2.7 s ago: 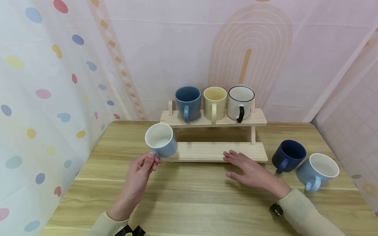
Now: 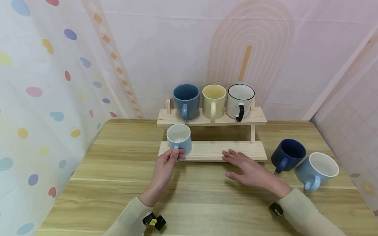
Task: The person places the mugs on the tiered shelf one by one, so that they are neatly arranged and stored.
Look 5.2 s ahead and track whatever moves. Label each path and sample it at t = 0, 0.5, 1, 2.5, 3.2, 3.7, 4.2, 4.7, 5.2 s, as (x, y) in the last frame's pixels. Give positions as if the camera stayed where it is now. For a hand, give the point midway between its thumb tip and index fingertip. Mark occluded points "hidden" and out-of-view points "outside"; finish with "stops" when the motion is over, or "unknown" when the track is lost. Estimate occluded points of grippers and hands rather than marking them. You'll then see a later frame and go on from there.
left hand: (173, 150) (174, 150) (161, 148) (157, 149) (157, 149) unknown

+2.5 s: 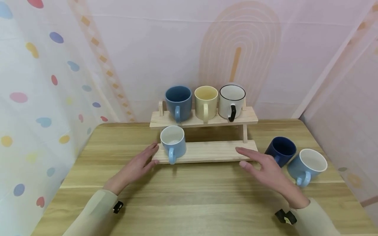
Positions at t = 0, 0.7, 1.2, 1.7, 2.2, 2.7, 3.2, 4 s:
right hand: (229, 155) (264, 156) (272, 162) (270, 162) (265, 158) stops

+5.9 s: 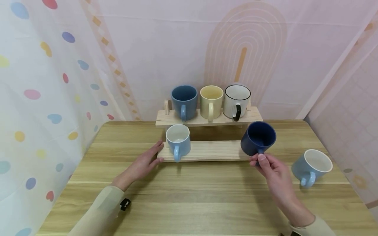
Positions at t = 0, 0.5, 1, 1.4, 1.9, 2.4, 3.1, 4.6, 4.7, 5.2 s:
navy blue mug: (258, 138) (244, 137) (233, 137) (224, 137) (212, 137) (207, 136) stops
right hand: (246, 156) (233, 155) (222, 155) (213, 154) (202, 154) (196, 152) (193, 152) stops

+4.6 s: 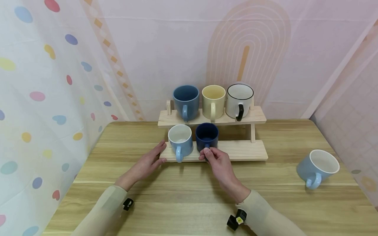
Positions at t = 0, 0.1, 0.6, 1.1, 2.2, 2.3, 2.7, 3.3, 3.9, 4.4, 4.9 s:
right hand: (194, 151) (194, 151) (194, 151) (200, 150) (258, 146) (265, 145) (287, 145) (316, 152) (330, 169) (313, 179) (303, 176)

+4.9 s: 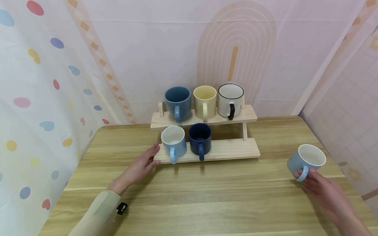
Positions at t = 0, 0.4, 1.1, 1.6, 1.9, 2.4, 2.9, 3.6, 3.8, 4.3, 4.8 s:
light blue mug with white interior: (307, 161) (308, 162) (305, 153) (290, 146) (284, 142) (270, 139) (256, 137) (242, 136) (238, 136) (230, 138) (228, 138)
right hand: (294, 171) (296, 171) (294, 167) (281, 164) (274, 161) (262, 158) (249, 155) (233, 152) (229, 151) (222, 152) (219, 150)

